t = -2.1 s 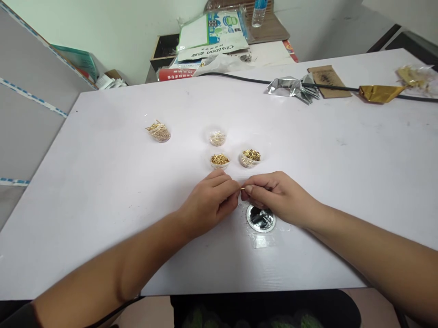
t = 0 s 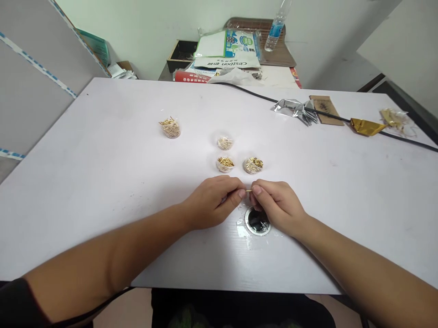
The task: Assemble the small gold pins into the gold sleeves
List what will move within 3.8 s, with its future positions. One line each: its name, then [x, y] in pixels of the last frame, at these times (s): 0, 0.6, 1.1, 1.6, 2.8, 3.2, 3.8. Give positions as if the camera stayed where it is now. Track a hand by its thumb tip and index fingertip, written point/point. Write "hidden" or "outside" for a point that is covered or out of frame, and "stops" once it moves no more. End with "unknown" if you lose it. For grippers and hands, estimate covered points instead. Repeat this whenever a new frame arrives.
gold pin and sleeve assembly: [248, 190] [249, 225] [250, 279] hidden hidden hidden hidden
left hand: [243, 193]/[241, 201] [251, 195]/[248, 193] [247, 278]/[245, 283] [228, 311]/[223, 321] [230, 302]/[229, 319] [230, 301]/[231, 327] [231, 298]/[231, 320]
right hand: [253, 187]/[258, 207] [249, 199]/[250, 213] [256, 302]/[250, 306] [234, 326]/outside [233, 304]/[226, 320] [228, 296]/[229, 315] outside/[204, 294]

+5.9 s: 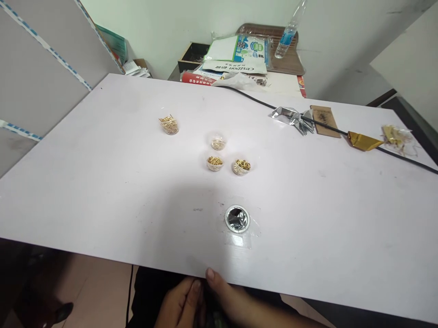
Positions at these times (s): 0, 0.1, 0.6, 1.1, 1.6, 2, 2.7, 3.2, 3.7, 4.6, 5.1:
gold pin and sleeve assembly: hidden hidden hidden hidden hidden [236, 178] [232, 185] [232, 187] [233, 188] [152, 96] hidden
right hand: [206, 269]/[190, 267] [205, 269]/[193, 264] [204, 269]/[199, 309] [206, 270]/[200, 298] outside [244, 182]/[233, 175] [239, 188]/[237, 188] [240, 191]/[237, 189] [239, 191]/[237, 190] [242, 191]/[234, 181] [244, 189]/[234, 179]

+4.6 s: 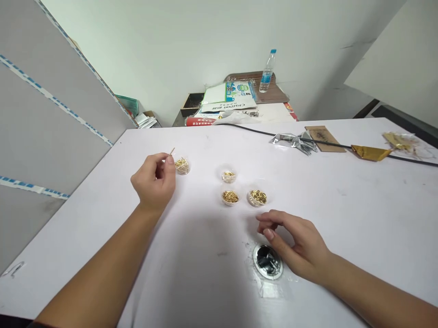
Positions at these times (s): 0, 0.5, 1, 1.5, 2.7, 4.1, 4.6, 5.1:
left hand: [170, 162]/[171, 162] [178, 167]/[180, 165] [227, 190]/[232, 187] [226, 194]/[230, 198] [233, 185]/[241, 190] [248, 228]/[257, 223] [253, 233]/[254, 229] [257, 233]/[256, 233]
right hand: [269, 230]/[259, 221] [271, 227]/[259, 219] [274, 192]/[268, 191] [264, 198]/[257, 195] [275, 210]/[275, 208] [264, 224]/[264, 227] [264, 227]/[262, 228] [261, 229]/[261, 226]

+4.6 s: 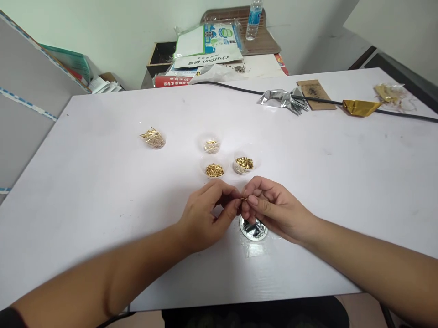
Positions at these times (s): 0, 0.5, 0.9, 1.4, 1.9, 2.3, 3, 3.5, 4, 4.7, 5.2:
left hand: [237, 204]/[238, 200] [241, 204]/[240, 204] [245, 210]/[239, 204] [241, 205]/[238, 205] [241, 206]/[239, 204] [242, 206]/[239, 204] [242, 208]/[240, 205] [242, 205]/[241, 202] [243, 207]/[241, 210] [242, 206]/[242, 219] [241, 208]/[238, 218]

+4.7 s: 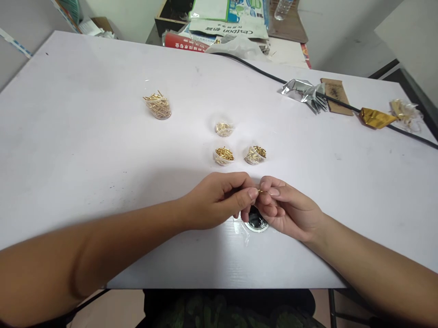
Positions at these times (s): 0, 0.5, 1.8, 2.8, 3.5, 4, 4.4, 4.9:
left hand: [258, 195]/[253, 208] [256, 196]/[251, 207] [253, 200]/[246, 207] [250, 198]/[247, 207] stops

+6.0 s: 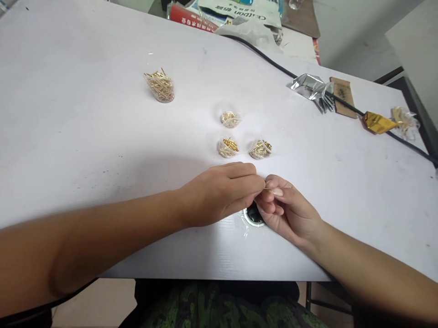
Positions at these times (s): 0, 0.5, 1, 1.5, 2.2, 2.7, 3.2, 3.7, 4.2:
thin gold sleeve: [269, 190] [268, 190] [269, 186] [265, 183] [261, 183] [263, 182] [260, 179] [265, 187] [267, 190]
small gold pin: hidden hidden [264, 186] [262, 183] hidden hidden [257, 179] [261, 186] [263, 189]
left hand: [254, 193]/[251, 202] [254, 192]/[252, 202] [259, 188]/[259, 192] [258, 186]/[254, 193] [253, 185]/[253, 191] [256, 186]/[254, 190] [250, 185]/[248, 190] [254, 194]/[252, 199] [255, 194]/[249, 200]
right hand: [271, 192]/[272, 187] [269, 190]/[271, 187] [271, 189]/[273, 187] [267, 188]/[267, 186] [262, 186]/[265, 188] [263, 184]/[265, 188] [262, 186]/[261, 185] [267, 189]/[271, 190] [274, 191]/[271, 188]

